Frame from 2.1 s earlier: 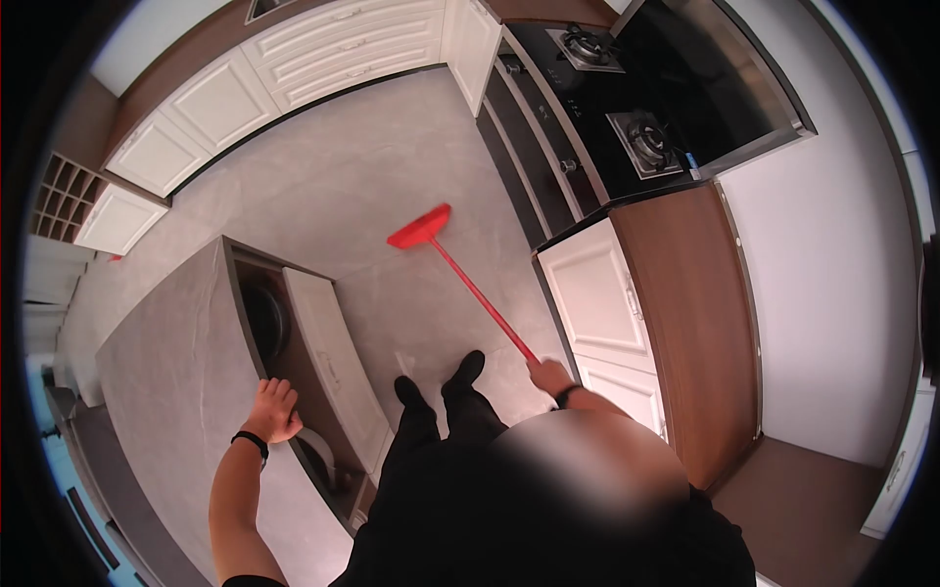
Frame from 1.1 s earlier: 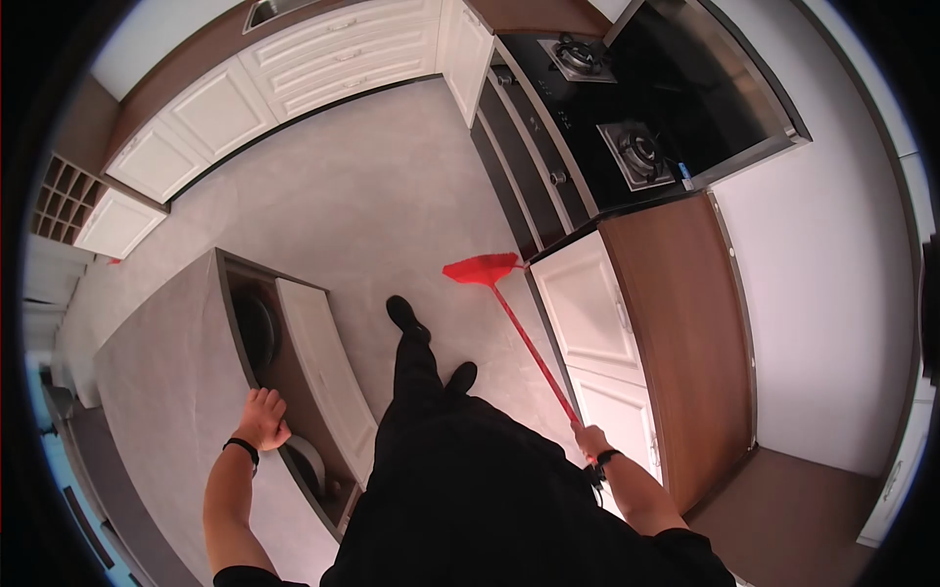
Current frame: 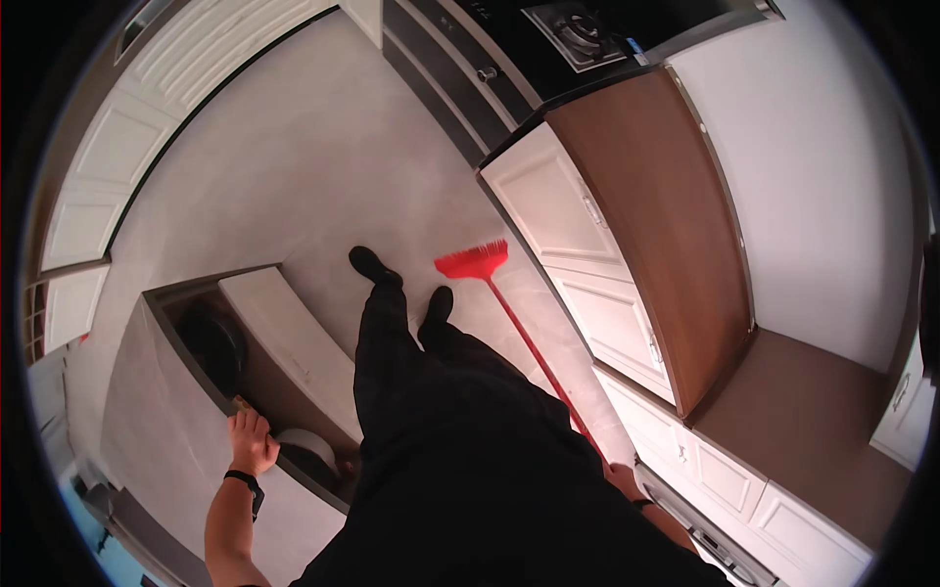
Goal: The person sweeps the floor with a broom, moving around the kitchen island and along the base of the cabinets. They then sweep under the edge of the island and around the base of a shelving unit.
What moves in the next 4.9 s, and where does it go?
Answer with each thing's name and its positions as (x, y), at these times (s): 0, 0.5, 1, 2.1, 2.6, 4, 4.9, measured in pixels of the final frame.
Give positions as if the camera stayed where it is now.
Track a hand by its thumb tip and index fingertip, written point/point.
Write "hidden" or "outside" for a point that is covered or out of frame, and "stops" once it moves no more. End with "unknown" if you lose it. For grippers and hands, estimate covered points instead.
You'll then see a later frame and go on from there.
red broom: (517, 326) (514, 337) (462, 271) (390, 193) (286, 131) (364, 48) (271, 49)
left hand: (270, 437)/(264, 431) (271, 437)/(263, 428) (270, 439)/(262, 431) (271, 440)/(262, 434) (267, 438)/(260, 433) (244, 325)/(242, 312) (192, 148)/(184, 141)
right hand: (599, 462)/(605, 477) (585, 473)/(588, 488) (548, 371)/(560, 389) (508, 272)/(529, 290) (384, 172)/(413, 194) (432, 89)/(446, 105) (292, 72)/(301, 75)

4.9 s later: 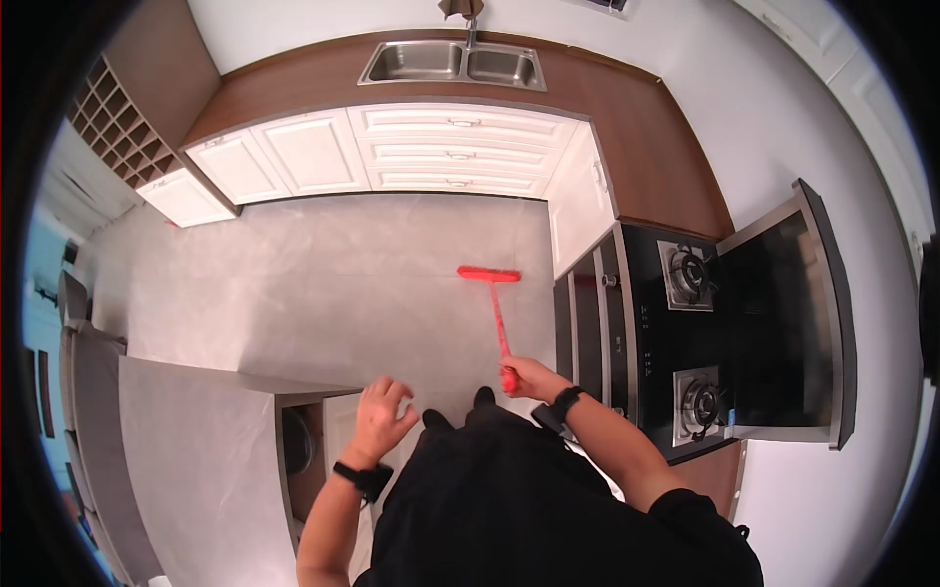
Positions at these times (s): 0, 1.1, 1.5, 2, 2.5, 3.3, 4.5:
red broom: (498, 316) (527, 169) (531, 162) (501, 153) (518, 148) (438, 155) (412, 186)
left hand: (410, 407)/(407, 397) (510, 165)/(513, 159) (501, 149)/(504, 149) (466, 130)/(465, 138) (485, 133)/(484, 140) (426, 171)/(427, 176) (378, 211)/(381, 221)
right hand: (501, 359)/(506, 370) (504, 205)/(509, 210) (516, 187)/(518, 190) (475, 183)/(477, 187) (504, 172)/(505, 175) (417, 193)/(423, 201) (404, 227)/(417, 232)

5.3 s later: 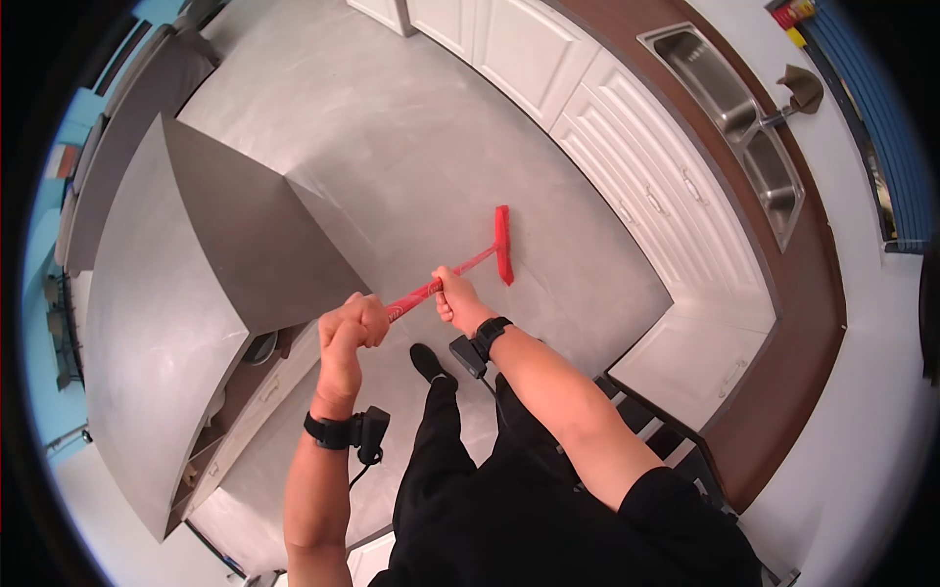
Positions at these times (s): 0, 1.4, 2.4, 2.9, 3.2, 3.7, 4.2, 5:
red broom: (463, 267) (403, 328) (391, 454) (314, 401) (347, 356) (427, 303) (503, 236) (374, 247)
left hand: (369, 327)/(364, 343) (332, 446)/(326, 451) (414, 549)/(403, 544) (392, 472)/(376, 459) (388, 390)/(372, 360) (266, 324)/(246, 325) (255, 327)/(239, 328) (256, 324)/(241, 332)
right hand: (435, 271)/(442, 287) (408, 317)/(417, 340) (428, 440)/(433, 455) (380, 415)/(373, 408) (402, 349)/(404, 358) (500, 287)/(507, 296) (583, 206)/(590, 213) (419, 227)/(432, 225)

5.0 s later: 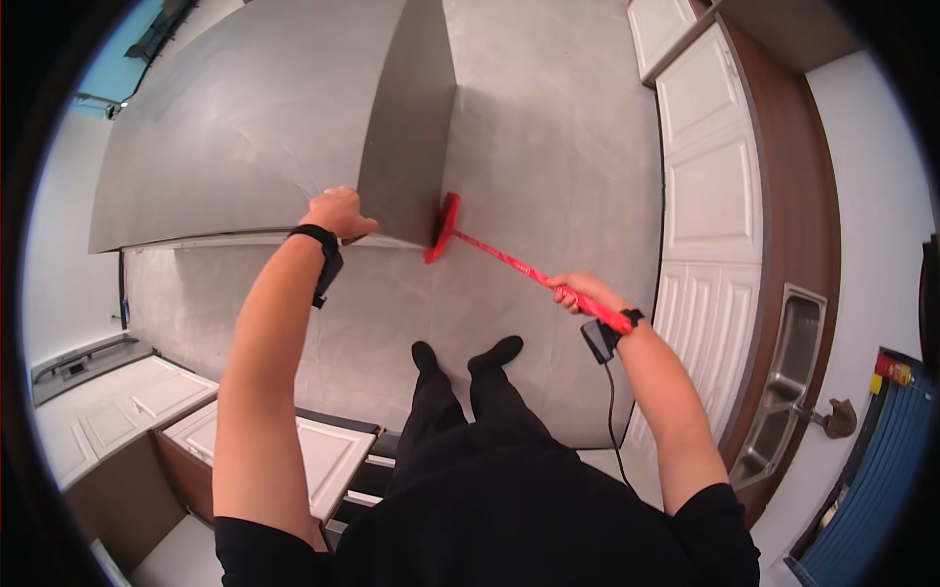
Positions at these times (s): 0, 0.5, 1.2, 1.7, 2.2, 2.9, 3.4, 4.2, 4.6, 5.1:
red broom: (504, 258) (593, 303) (500, 215) (551, 193) (507, 123) (542, 150) (592, 218) (622, 349) (612, 267) (585, 65)
left hand: (368, 226)/(345, 212) (367, 224)/(344, 210) (375, 223)/(345, 210) (362, 237)/(347, 214) (364, 235)/(348, 213) (366, 235)/(350, 211) (524, 233)/(549, 209) (677, 409)/(676, 397) (642, 233)/(637, 235) (592, 22)/(585, 23)
right hand: (547, 281)/(556, 288) (651, 343)/(657, 352) (540, 247)/(544, 256) (603, 244)/(606, 255) (554, 169)/(559, 184) (568, 190)/(568, 198) (623, 290)/(613, 295) (610, 376)/(619, 368) (604, 270)/(601, 270) (572, 74)/(566, 75)

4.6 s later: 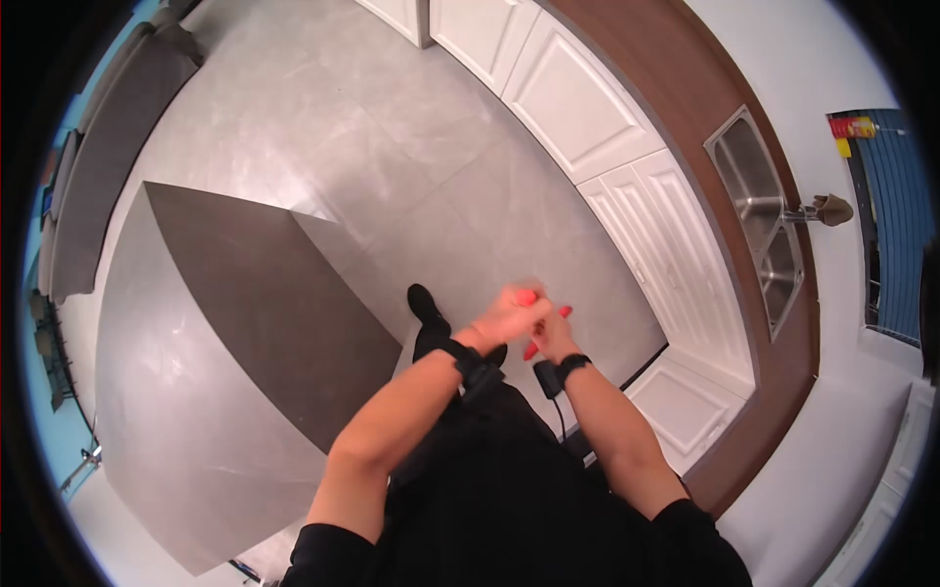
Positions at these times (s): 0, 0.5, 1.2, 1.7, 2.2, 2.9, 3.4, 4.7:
red broom: (543, 324) (352, 184) (421, 172) (634, 270) (591, 201) (595, 182) (600, 189) (553, 264)
left hand: (544, 306)/(542, 309) (307, 160)/(303, 170) (334, 214)/(329, 215) (613, 261)/(619, 259) (560, 198)/(562, 196) (563, 196)/(564, 194) (564, 169)/(563, 172) (508, 276)/(500, 273)
right hand: (539, 306)/(536, 310) (353, 179)/(348, 186) (407, 197)/(405, 213) (611, 275)/(604, 283) (547, 207)/(541, 222) (549, 204)/(546, 215) (572, 195)/(569, 209) (535, 271)/(531, 284)

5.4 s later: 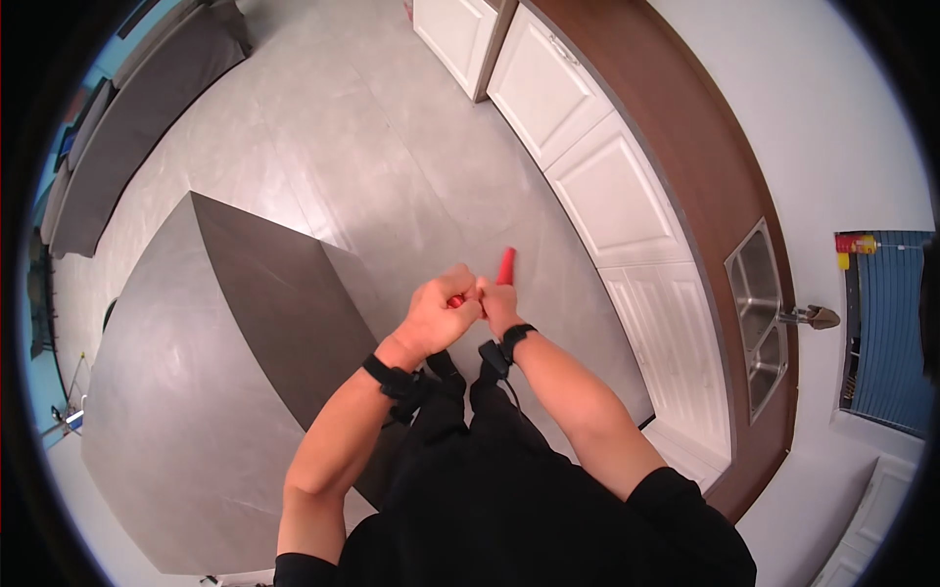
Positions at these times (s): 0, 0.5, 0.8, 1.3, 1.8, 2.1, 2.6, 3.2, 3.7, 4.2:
red broom: (496, 283) (463, 226) (482, 224) (346, 155) (305, 160) (299, 191) (229, 144) (341, 106) (341, 64) (490, 80)
left hand: (471, 307)/(465, 309) (402, 264)/(396, 267) (435, 250)/(431, 251) (287, 179)/(283, 181) (242, 185)/(236, 188) (236, 201)/(230, 204) (178, 168)/(173, 169) (270, 128)/(264, 125) (306, 57)/(302, 57) (449, 75)/(441, 73)
right hand: (479, 281)/(476, 297) (448, 230)/(448, 249) (469, 237)/(469, 254) (342, 178)/(344, 195) (324, 186)/(323, 200) (312, 215)/(309, 227) (243, 170)/(242, 182) (340, 151)/(341, 161) (326, 112)/(330, 121) (479, 111)/(481, 125)

